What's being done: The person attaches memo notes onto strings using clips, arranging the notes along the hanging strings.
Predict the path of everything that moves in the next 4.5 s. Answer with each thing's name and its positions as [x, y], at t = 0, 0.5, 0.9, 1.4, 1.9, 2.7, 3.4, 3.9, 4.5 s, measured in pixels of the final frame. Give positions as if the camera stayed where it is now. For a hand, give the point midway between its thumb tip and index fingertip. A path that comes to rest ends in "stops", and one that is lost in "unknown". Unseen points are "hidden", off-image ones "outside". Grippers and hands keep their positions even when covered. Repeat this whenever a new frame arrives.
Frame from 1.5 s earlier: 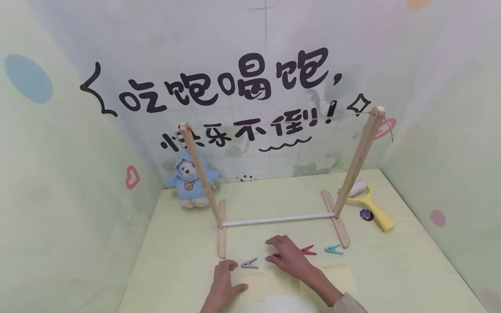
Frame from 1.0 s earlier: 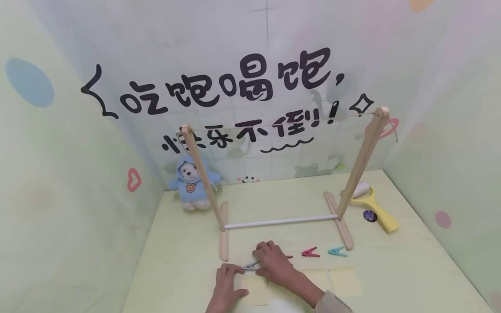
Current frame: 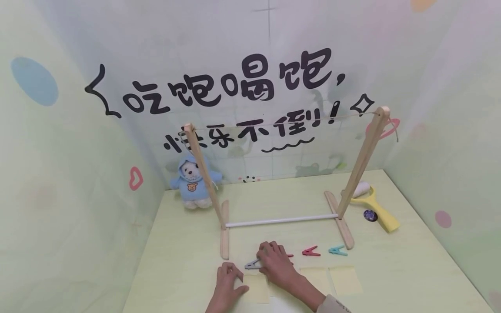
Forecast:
gray clip: [254, 264] [254, 264] [255, 259] [260, 249] [266, 213] [265, 123] [254, 114] [246, 119] [239, 123]
yellow memo note: [256, 289] [255, 286] [254, 283] [253, 281] [243, 237] [241, 161] [244, 143] stops
left hand: [249, 287] [247, 283] [246, 281] [245, 278] [234, 237] [229, 161] [231, 142] stops
right hand: [260, 267] [261, 266] [257, 260] [258, 249] [267, 215] [268, 120] [255, 105] [245, 112] [238, 118]

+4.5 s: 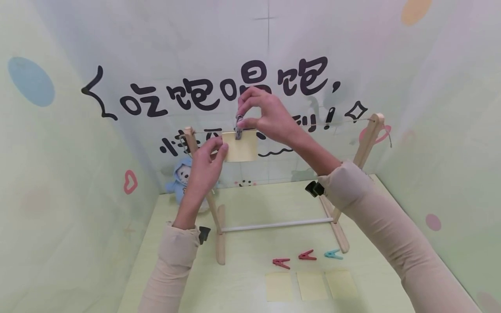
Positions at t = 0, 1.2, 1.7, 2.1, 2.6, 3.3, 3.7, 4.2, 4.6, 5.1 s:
red clip: [281, 263] [281, 263] [281, 263] [281, 263] [281, 263] [282, 258] [283, 260] [285, 261] [284, 255] [287, 252]
left hand: [228, 142] [229, 151] [231, 157] [237, 171] unknown
right hand: [238, 121] [277, 130] [296, 179] [296, 221] [288, 255] [283, 264] [287, 267] [289, 266] [286, 258] [283, 252]

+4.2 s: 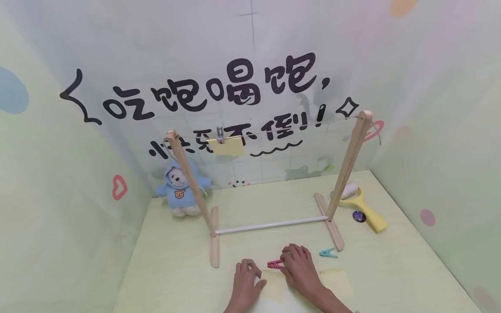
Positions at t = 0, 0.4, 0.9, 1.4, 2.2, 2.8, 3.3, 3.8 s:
red clip: [276, 264] [275, 259] [277, 256] [284, 217] [289, 129] [279, 122] [272, 126] [264, 130]
yellow memo note: [273, 286] [271, 283] [272, 283] [270, 251] [269, 165] [270, 152] [267, 149] [265, 149]
left hand: [266, 282] [263, 279] [264, 279] [260, 244] [258, 164] [257, 152] [255, 148] [254, 149]
right hand: [283, 268] [280, 260] [276, 254] [287, 215] [294, 121] [284, 112] [274, 118] [266, 123]

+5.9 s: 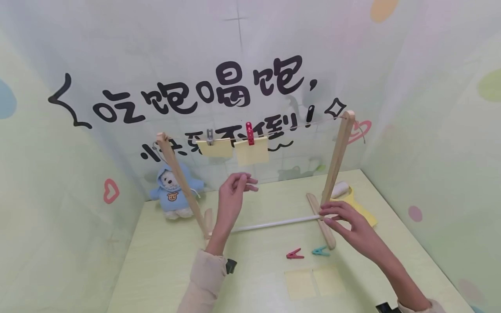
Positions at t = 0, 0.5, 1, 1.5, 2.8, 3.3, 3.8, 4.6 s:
red clip: [294, 254] [294, 254] [292, 254] [293, 254] [294, 247] [305, 237] [312, 191] [290, 118]
yellow memo note: [300, 283] [300, 283] [300, 283] [300, 283] [291, 277] [298, 271] [289, 214] [291, 155]
left hand: [251, 179] [284, 269] [290, 277] [291, 284] [285, 277] [290, 272] [279, 214] [279, 152]
right hand: [324, 221] [307, 248] [298, 252] [301, 257] [299, 247] [306, 233] [313, 192] [289, 109]

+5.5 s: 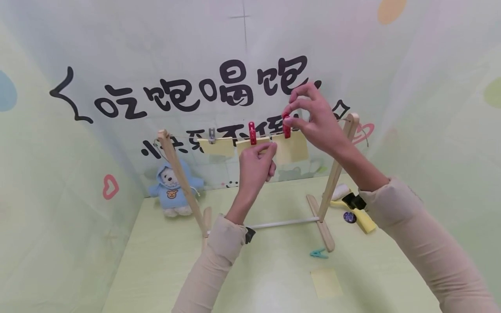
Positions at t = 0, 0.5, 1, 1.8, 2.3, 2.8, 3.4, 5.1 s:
left hand: [279, 145] [277, 145] [276, 146] [278, 158] [295, 217] [324, 279] [325, 286] unknown
right hand: [286, 118] [284, 123] [283, 123] [332, 170] [323, 250] [327, 252] [324, 253] [331, 253]

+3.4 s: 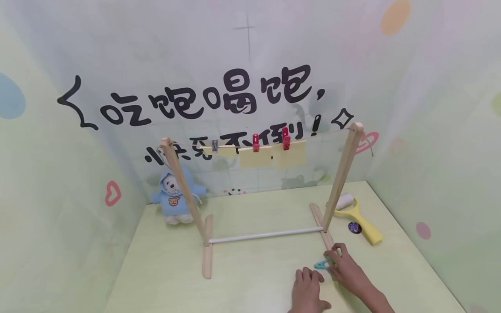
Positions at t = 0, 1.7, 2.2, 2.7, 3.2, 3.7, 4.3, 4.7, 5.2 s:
turquoise clip: [323, 264] [329, 265] [333, 263] [346, 239] [367, 175] [350, 125] [336, 126] [334, 129] [334, 134]
yellow memo note: [332, 295] hidden [334, 296] [338, 279] [338, 203] [337, 165] [337, 156] stops
right hand: [328, 263] [335, 264] [335, 258] [345, 235] [354, 167] [341, 116] [327, 117] [326, 120] [324, 125]

